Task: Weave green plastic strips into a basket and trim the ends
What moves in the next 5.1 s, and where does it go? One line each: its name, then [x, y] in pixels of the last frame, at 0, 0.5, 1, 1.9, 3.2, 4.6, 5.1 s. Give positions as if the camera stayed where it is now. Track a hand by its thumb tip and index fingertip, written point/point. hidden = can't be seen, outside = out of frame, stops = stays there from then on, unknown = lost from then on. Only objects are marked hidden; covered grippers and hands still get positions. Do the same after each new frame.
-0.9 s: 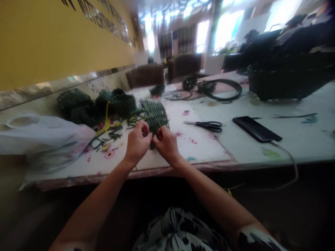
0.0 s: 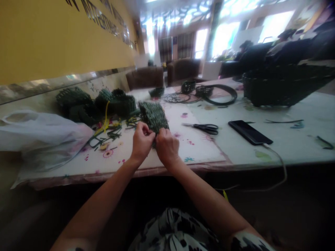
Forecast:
small green woven basket: [154, 119] [154, 118] [154, 118] [149, 123] [141, 124] [147, 123] [147, 123]
left hand: [154, 134]/[147, 132] [154, 135]/[149, 133] [157, 136]/[153, 134] [146, 136]/[140, 127] [144, 142]/[138, 135] [147, 141]/[147, 140] [148, 140]/[149, 139]
right hand: [160, 135]/[159, 137] [160, 134]/[160, 137] [164, 136]/[163, 138] [157, 136]/[156, 136] [150, 140]/[149, 144] [153, 141]/[151, 143] [154, 138]/[151, 140]

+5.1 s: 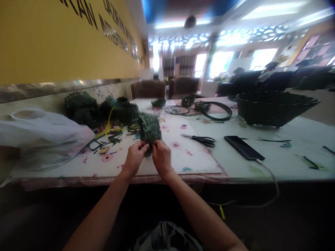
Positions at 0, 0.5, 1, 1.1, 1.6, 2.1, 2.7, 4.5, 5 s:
small green woven basket: [150, 130] [150, 129] [148, 130] [148, 130] [148, 130] [150, 129] [151, 129] [169, 130] [169, 130]
left hand: [150, 145]/[150, 145] [151, 146]/[150, 147] [146, 142]/[145, 143] [145, 141]/[144, 142] [146, 140]/[145, 142] [151, 145]/[150, 144] [153, 146]/[153, 146] unknown
right hand: [155, 144]/[152, 146] [154, 146]/[155, 148] [154, 144]/[153, 145] [153, 143]/[152, 144] [152, 141]/[150, 143] [156, 143]/[154, 145] [157, 144]/[157, 145] [185, 149]/[184, 152] [184, 149]/[184, 153]

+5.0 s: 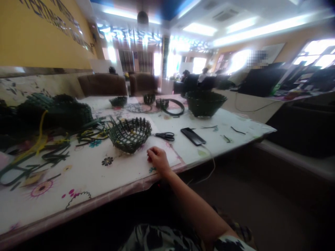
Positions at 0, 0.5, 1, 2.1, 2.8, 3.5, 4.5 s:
small green woven basket: [130, 135] [129, 134] [137, 136] [131, 141] [136, 142] [135, 141] [133, 143]
right hand: [147, 151]/[148, 155] [152, 135]/[148, 131] [160, 147]/[159, 144] [152, 154]/[153, 155] [155, 157]/[155, 158] [152, 157]/[154, 157] [151, 155]/[156, 159]

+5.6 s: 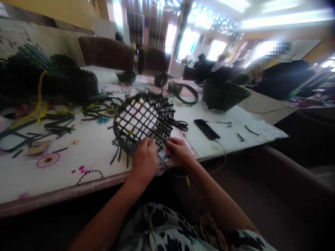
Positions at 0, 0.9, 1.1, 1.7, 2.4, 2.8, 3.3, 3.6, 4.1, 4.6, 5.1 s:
left hand: [155, 147]/[157, 144] [156, 142]/[161, 141] [157, 142]/[159, 141] [157, 144]/[159, 142] [156, 143]/[158, 139] [156, 142]/[160, 139] [159, 142]/[160, 140] stops
right hand: [165, 141]/[168, 146] [166, 144]/[167, 147] [166, 144]/[167, 147] [164, 143]/[164, 145] [164, 144]/[166, 145] [164, 144]/[165, 145] [165, 145]/[167, 146] [165, 145]/[167, 146] [165, 145]/[166, 148] [167, 148]/[166, 147] [164, 145]/[166, 147]

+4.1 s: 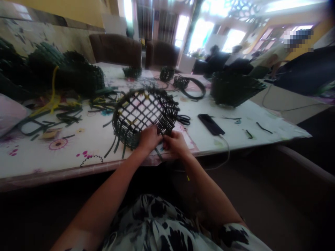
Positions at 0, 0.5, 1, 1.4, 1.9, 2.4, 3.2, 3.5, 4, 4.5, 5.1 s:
small green woven basket: [144, 117] [145, 117] [146, 118] [147, 117] [158, 114] [156, 110] [151, 106] [142, 103] [140, 90] [130, 93] [138, 98]
left hand: [160, 135]/[159, 132] [158, 135]/[159, 133] [158, 135]/[159, 133] [157, 134]/[159, 133] [150, 130]/[154, 131] [144, 123]/[142, 111] [137, 116]/[135, 116] [124, 108]/[118, 98] [120, 105]/[111, 95] [121, 103]/[110, 84] [134, 94]/[129, 81]
right hand: [163, 136]/[165, 139] [164, 139]/[164, 138] [163, 136]/[164, 138] [160, 135]/[164, 138] [166, 134]/[166, 142] [174, 136]/[174, 143] [176, 108]/[171, 104] [161, 113]/[158, 108] [153, 80]/[151, 85] [143, 86]/[139, 95] [152, 93]/[151, 98]

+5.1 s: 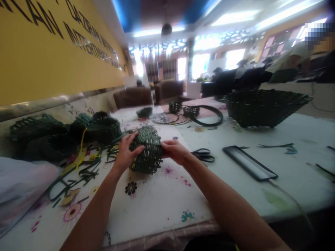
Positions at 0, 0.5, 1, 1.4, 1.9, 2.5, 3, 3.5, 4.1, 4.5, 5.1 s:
small green woven basket: [147, 149] [146, 150] [148, 151] [147, 150] [146, 151] [151, 148] [155, 143] [155, 142] stops
left hand: [142, 145]/[138, 133] [141, 149]/[137, 135] [145, 150]/[140, 137] [142, 150]/[138, 136] [142, 150]/[138, 137] [146, 151]/[144, 147] [149, 154]/[151, 148] [149, 149]/[151, 148] stops
right hand: [159, 144]/[160, 147] [158, 146]/[156, 149] [155, 147]/[156, 152] [159, 142]/[154, 149] [156, 146]/[158, 152] [152, 150]/[153, 148] [155, 149]/[155, 146] stops

